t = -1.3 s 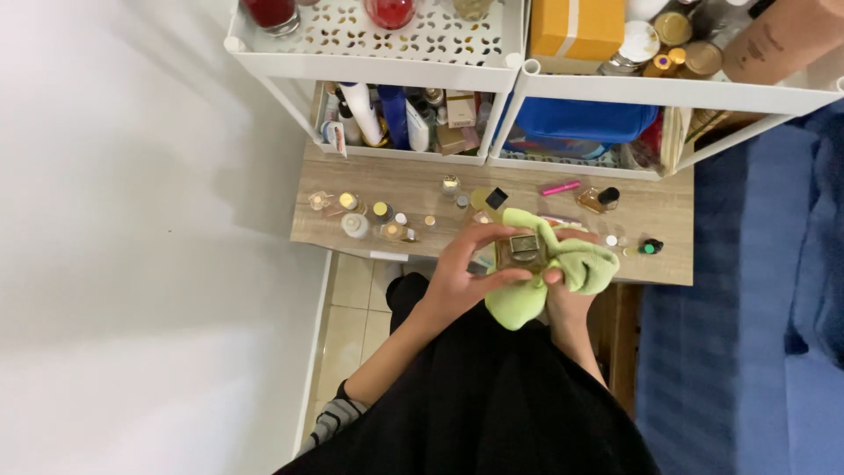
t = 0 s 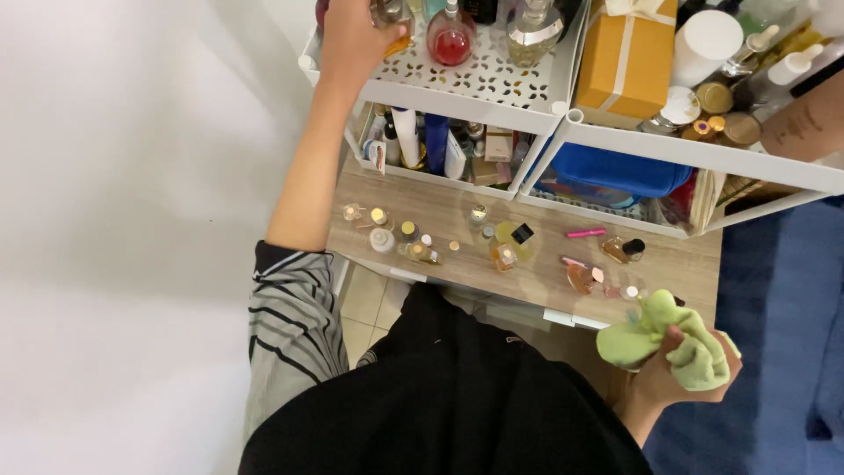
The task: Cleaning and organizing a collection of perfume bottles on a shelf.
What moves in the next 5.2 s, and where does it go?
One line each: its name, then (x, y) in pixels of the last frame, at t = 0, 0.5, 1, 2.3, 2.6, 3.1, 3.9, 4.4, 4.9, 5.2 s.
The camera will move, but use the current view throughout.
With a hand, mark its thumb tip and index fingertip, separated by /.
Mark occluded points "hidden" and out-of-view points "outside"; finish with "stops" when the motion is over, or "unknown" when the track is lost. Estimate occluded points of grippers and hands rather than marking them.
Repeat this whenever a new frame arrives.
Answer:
light green cloth: (666, 340) (654, 329) (659, 335) (657, 324) (655, 324) (658, 325) (661, 325) (710, 367) (693, 316) (677, 309)
clear glass perfume bottle with silver band: (533, 34) (533, 34) (533, 34) (556, 36) (556, 33) (546, 35) hidden hidden hidden hidden
right hand: (668, 327)/(708, 335) (643, 309)/(683, 320) (649, 313)/(690, 324) (650, 302)/(690, 312) (649, 301)/(688, 311) (652, 304)/(690, 312) (653, 305)/(696, 313) (707, 350)/(750, 363) (684, 305)/(731, 306) (668, 295)/(712, 298)

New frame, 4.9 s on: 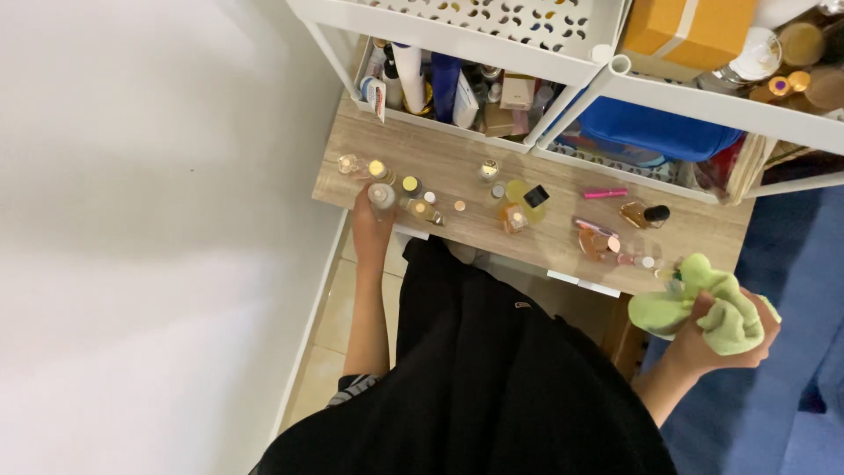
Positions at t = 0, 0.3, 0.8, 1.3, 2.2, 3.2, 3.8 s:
light green cloth: (702, 306) (686, 298) (615, 260) (562, 264) (588, 243) (575, 240) (556, 242)
white perfume bottle with clear cap: (381, 199) (370, 200) (464, 205) (559, 246) (564, 260) (539, 206) (533, 206)
left hand: (393, 209)/(371, 183) (387, 209)/(362, 189) (465, 225)/(456, 179) (548, 276)/(553, 220) (559, 273)/(576, 232) (545, 235)/(530, 182) (540, 224)/(534, 180)
right hand: (695, 295)/(745, 299) (678, 283)/(726, 289) (630, 281)/(676, 250) (559, 277)/(577, 213) (602, 211)/(609, 210) (571, 235)/(595, 220) (535, 253)/(560, 209)

